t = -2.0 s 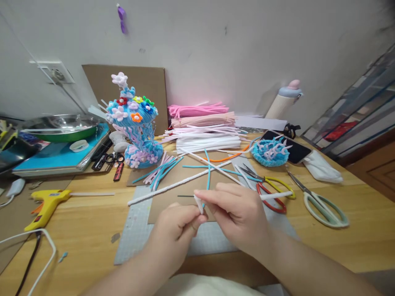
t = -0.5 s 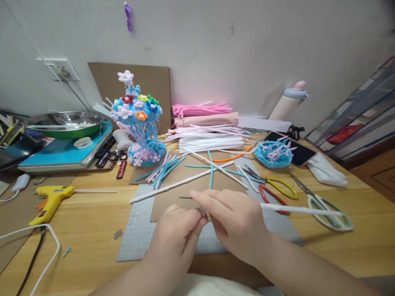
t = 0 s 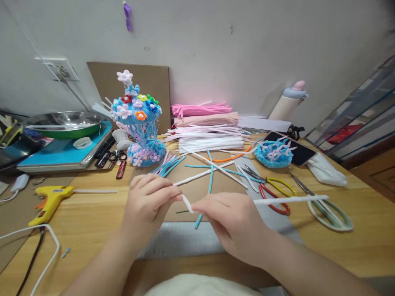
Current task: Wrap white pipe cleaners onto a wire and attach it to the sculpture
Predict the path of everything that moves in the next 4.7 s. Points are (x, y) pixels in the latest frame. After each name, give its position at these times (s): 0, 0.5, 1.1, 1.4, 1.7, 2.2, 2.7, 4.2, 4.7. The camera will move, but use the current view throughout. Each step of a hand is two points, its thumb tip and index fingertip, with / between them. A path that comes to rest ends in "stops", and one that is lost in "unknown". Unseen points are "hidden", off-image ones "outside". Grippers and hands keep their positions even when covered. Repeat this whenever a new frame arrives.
wire wrapped in white pipe cleaner: (258, 202) (270, 209) (272, 210) (263, 202) (269, 205) (273, 205) (264, 200) (260, 200) (271, 204)
left hand: (180, 196)/(182, 198) (187, 215)/(194, 220) (200, 225)/(204, 237) (181, 202)/(185, 210) (200, 219)/(203, 233) (191, 223)/(195, 232) (191, 211)/(192, 225) (196, 213)/(199, 227) (194, 209)/(198, 199)
right hand: (209, 213)/(192, 211) (214, 205)/(194, 198) (218, 210)/(196, 202) (217, 225)/(193, 223) (217, 211)/(195, 200) (205, 210)/(194, 206) (204, 213)/(196, 211) (208, 218)/(195, 213) (215, 206)/(199, 204)

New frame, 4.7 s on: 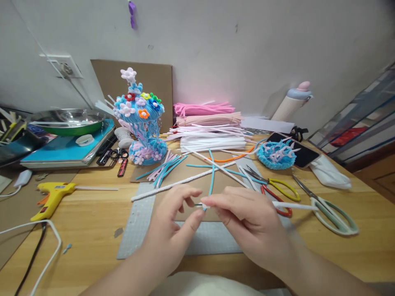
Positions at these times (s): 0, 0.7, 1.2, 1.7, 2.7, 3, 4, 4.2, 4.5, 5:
wire wrapped in white pipe cleaner: (275, 205) (263, 198) (276, 209) (264, 200) (259, 209) (267, 204) (253, 198) (253, 198) (255, 200) (257, 203)
left hand: (196, 208)/(200, 198) (187, 207)/(186, 214) (197, 222)/(202, 228) (197, 206)/(192, 220) (186, 218)/(197, 216) (185, 214)/(191, 219) (191, 219)/(187, 228) (189, 216)/(186, 225) (187, 212)/(187, 223) (191, 215)/(186, 217)
right hand: (218, 206)/(202, 203) (207, 223)/(194, 222) (212, 210)/(199, 204) (211, 220)/(199, 218) (204, 210)/(191, 208) (208, 214)/(194, 213) (206, 230)/(194, 234) (207, 228)/(192, 229) (206, 221)/(191, 221) (204, 221)/(191, 222)

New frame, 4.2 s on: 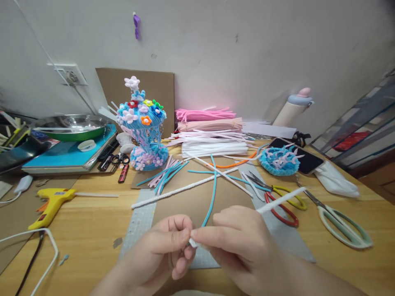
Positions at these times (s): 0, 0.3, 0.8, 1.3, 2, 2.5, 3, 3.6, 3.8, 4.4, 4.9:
wire wrapped in white pipe cleaner: (260, 210) (261, 212) (263, 215) (265, 214) (264, 210) (263, 223) (262, 220) (259, 215) (253, 217) (257, 225) (259, 223)
left hand: (193, 228)/(189, 238) (191, 224)/(190, 235) (194, 227)/(189, 229) (188, 225)/(191, 232) (182, 222)/(175, 236) (182, 235)/(188, 228) (190, 230)/(193, 236) (192, 224)/(181, 239) (196, 229)/(185, 243) (180, 234)/(187, 233) (186, 230)/(186, 241)
right hand: (211, 242)/(195, 243) (211, 234)/(194, 234) (208, 234)/(194, 234) (206, 225)/(204, 224) (209, 229)/(197, 225) (205, 232)/(212, 247) (205, 230)/(211, 243) (200, 232)/(196, 229) (200, 233)/(194, 235) (201, 236)/(199, 246) (201, 233)/(203, 242)

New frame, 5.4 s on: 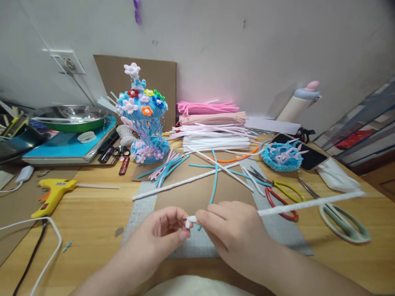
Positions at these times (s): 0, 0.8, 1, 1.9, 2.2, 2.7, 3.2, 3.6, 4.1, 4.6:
wire wrapped in white pipe cleaner: (264, 212) (262, 219) (262, 220) (258, 210) (254, 185) (244, 168) (235, 167) (209, 158) (201, 153) (203, 156)
short white pipe cleaner piece: (254, 181) (254, 181) (254, 181) (254, 181) (254, 181) (254, 181) (254, 181) (254, 180) (231, 163) (193, 210)
left hand: (193, 230)/(190, 229) (186, 221)/(189, 221) (194, 223)/(190, 225) (186, 228)/(192, 233) (195, 236)/(188, 242) (196, 240)/(193, 246) (195, 242)/(186, 246) (187, 221)/(179, 227) (192, 208)/(188, 216) (194, 209)/(189, 219)
right hand: (204, 220)/(204, 229) (200, 222)/(206, 236) (201, 219)/(209, 235) (209, 230)/(198, 234) (206, 235)/(198, 239) (199, 238)/(197, 237) (196, 240)/(189, 239) (250, 167)/(251, 169) (236, 168)/(234, 170) (203, 214)/(199, 218)

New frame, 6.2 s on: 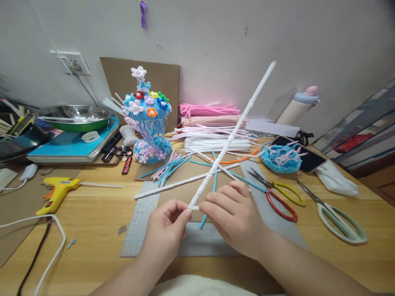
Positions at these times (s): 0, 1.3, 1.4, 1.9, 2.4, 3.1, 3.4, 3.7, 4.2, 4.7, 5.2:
wire wrapped in white pipe cleaner: (228, 143) (244, 171) (238, 179) (270, 209) (265, 198) (246, 196) (250, 201) (250, 202) (262, 187) (295, 229) (219, 236)
short white pipe cleaner piece: (196, 209) (195, 230) (193, 229) (200, 237) (199, 236) (201, 230) (204, 233) (203, 234) (209, 235) (207, 239) (194, 233)
left hand: (196, 209)/(191, 219) (200, 232)/(189, 244) (198, 229)/(188, 240) (199, 235)/(194, 248) (200, 235)/(189, 244) (203, 232)/(200, 252) (206, 236)/(201, 260) (205, 240)/(199, 261) (210, 236)/(199, 250) (194, 245)/(198, 257) (187, 236)/(197, 246)
right hand: (207, 212)/(201, 214) (205, 232)/(198, 241) (206, 235)/(203, 245) (218, 247)/(214, 256) (214, 246)/(206, 251) (218, 246)/(199, 238) (225, 256)/(203, 243) (226, 266)/(202, 245) (229, 249)/(213, 249) (205, 236)/(210, 238) (202, 227)/(198, 215)

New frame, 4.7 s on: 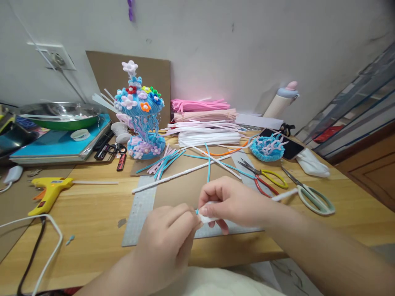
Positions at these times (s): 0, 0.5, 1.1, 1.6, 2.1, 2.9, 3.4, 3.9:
wire wrapped in white pipe cleaner: (275, 199) (213, 215) (242, 184) (245, 189) (265, 175) (257, 190) (247, 183) (260, 185)
short white pipe cleaner piece: (203, 218) (191, 215) (186, 189) (196, 200) (191, 194) (201, 194) (194, 201) (201, 195)
left hand: (191, 224)/(196, 234) (184, 218)/(194, 225) (182, 190)/(184, 196) (196, 184)/(195, 188) (186, 192)/(189, 197) (199, 203)/(199, 214) (192, 190)/(191, 202) (205, 203)/(203, 217)
right hand: (201, 214)/(205, 216) (198, 209)/(194, 199) (192, 188)/(180, 185) (199, 182)/(188, 182) (200, 192)/(194, 197) (208, 193)/(197, 188) (204, 202)/(197, 207) (209, 193)/(198, 188)

